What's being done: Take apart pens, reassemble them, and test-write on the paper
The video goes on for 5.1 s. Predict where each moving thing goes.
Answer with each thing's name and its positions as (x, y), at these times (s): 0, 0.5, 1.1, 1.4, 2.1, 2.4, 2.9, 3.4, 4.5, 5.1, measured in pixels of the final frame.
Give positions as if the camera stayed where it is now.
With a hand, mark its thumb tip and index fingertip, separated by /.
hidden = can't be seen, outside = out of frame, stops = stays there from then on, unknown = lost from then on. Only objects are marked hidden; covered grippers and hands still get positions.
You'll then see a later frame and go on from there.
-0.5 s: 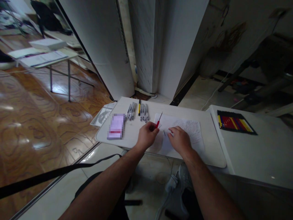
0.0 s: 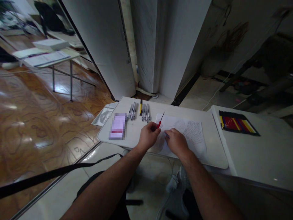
red pen barrel: (159, 125) (160, 125) (160, 126) (161, 127) (165, 130) stops
thin ink refill: (163, 117) (164, 118) (165, 118) (166, 119) (170, 122) (171, 122) (172, 123) (173, 125) (174, 127) (173, 127)
small silver pen tip: hidden hidden hidden hidden (177, 127) (176, 126) (179, 125) (182, 122) (179, 124) (177, 126)
left hand: (159, 129)/(158, 129) (160, 130)/(159, 129) (161, 131)/(158, 129) (163, 132)/(160, 131) (167, 135)/(163, 134) stops
right hand: (166, 137)/(164, 134) (167, 137)/(165, 137) (169, 135)/(165, 132) (172, 128)/(170, 128) (178, 122)/(179, 124) (178, 122)/(179, 124) (182, 121)/(182, 123) (185, 121)/(185, 121) (182, 122)/(181, 122) (177, 123)/(178, 125)

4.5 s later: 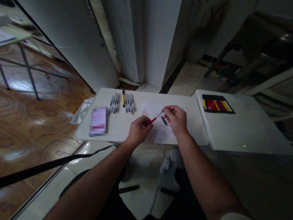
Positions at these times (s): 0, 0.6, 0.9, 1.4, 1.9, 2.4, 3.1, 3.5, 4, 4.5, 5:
small silver pen tip: (163, 111) (160, 114) (161, 114) (159, 112) (158, 116) stops
right hand: (165, 109)/(165, 109) (161, 110)/(163, 112) (161, 110)/(163, 112) (159, 112)/(160, 112) (158, 112)/(159, 113) (156, 115)/(157, 115) (156, 118)/(158, 115) (158, 113)/(159, 113) (157, 115)/(158, 115) (156, 115)/(157, 115) (158, 114)/(159, 114)

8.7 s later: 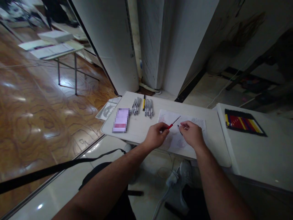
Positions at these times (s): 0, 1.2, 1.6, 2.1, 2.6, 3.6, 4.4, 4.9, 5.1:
black pen grip section: hidden (180, 120) (182, 124) (198, 120) (200, 121) (196, 122) (195, 123) (187, 125) (186, 125)
thin ink refill: (176, 120) (175, 120) (175, 123) (183, 122) (184, 123) (180, 124) (179, 124) (176, 124) hidden
right hand: (179, 126)/(180, 124) (179, 122)/(179, 120) (178, 125)/(178, 122) (190, 118)/(190, 119) (193, 119)/(193, 119) (188, 121)/(188, 120) (187, 121)/(187, 120) (179, 123)/(179, 122) (177, 124)/(177, 121)

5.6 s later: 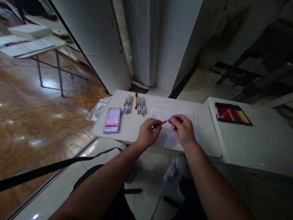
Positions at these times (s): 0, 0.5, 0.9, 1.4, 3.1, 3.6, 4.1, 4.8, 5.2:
red pen barrel: (163, 123) (162, 123) (162, 124) (162, 123) (164, 126) (162, 125) (164, 125) (160, 124) (156, 121)
black pen grip section: (177, 120) (176, 120) (175, 121) (177, 120) (175, 124) (175, 123) (175, 124) (180, 119) (180, 114)
left hand: (159, 126)/(161, 124) (159, 127)/(161, 124) (159, 127)/(161, 125) (159, 126)/(161, 124) (162, 130)/(163, 126) (161, 130)/(165, 127) (161, 129)/(164, 127) (156, 127)/(159, 124) (153, 124)/(156, 122)
right hand: (172, 118)/(172, 118) (170, 118)/(171, 118) (169, 119)/(169, 118) (172, 118)/(172, 117) (168, 121)/(170, 122) (168, 121)/(170, 121) (166, 122)/(167, 122) (176, 117)/(176, 116) (180, 114)/(182, 111)

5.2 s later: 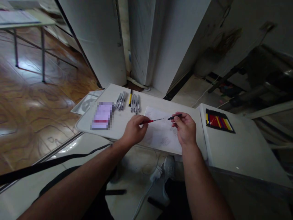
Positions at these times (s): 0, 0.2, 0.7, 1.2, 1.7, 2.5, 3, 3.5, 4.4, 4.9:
black pen grip section: (174, 117) (171, 115) (169, 116) (168, 116) (168, 116) (168, 116) (162, 119) (159, 120) stops
right hand: (174, 117)/(177, 114) (175, 115)/(175, 113) (174, 116)/(175, 114) (172, 116)/(174, 114) (172, 117)/(174, 114) (172, 117)/(173, 114) (166, 118)/(167, 116) (163, 120)/(163, 117) stops

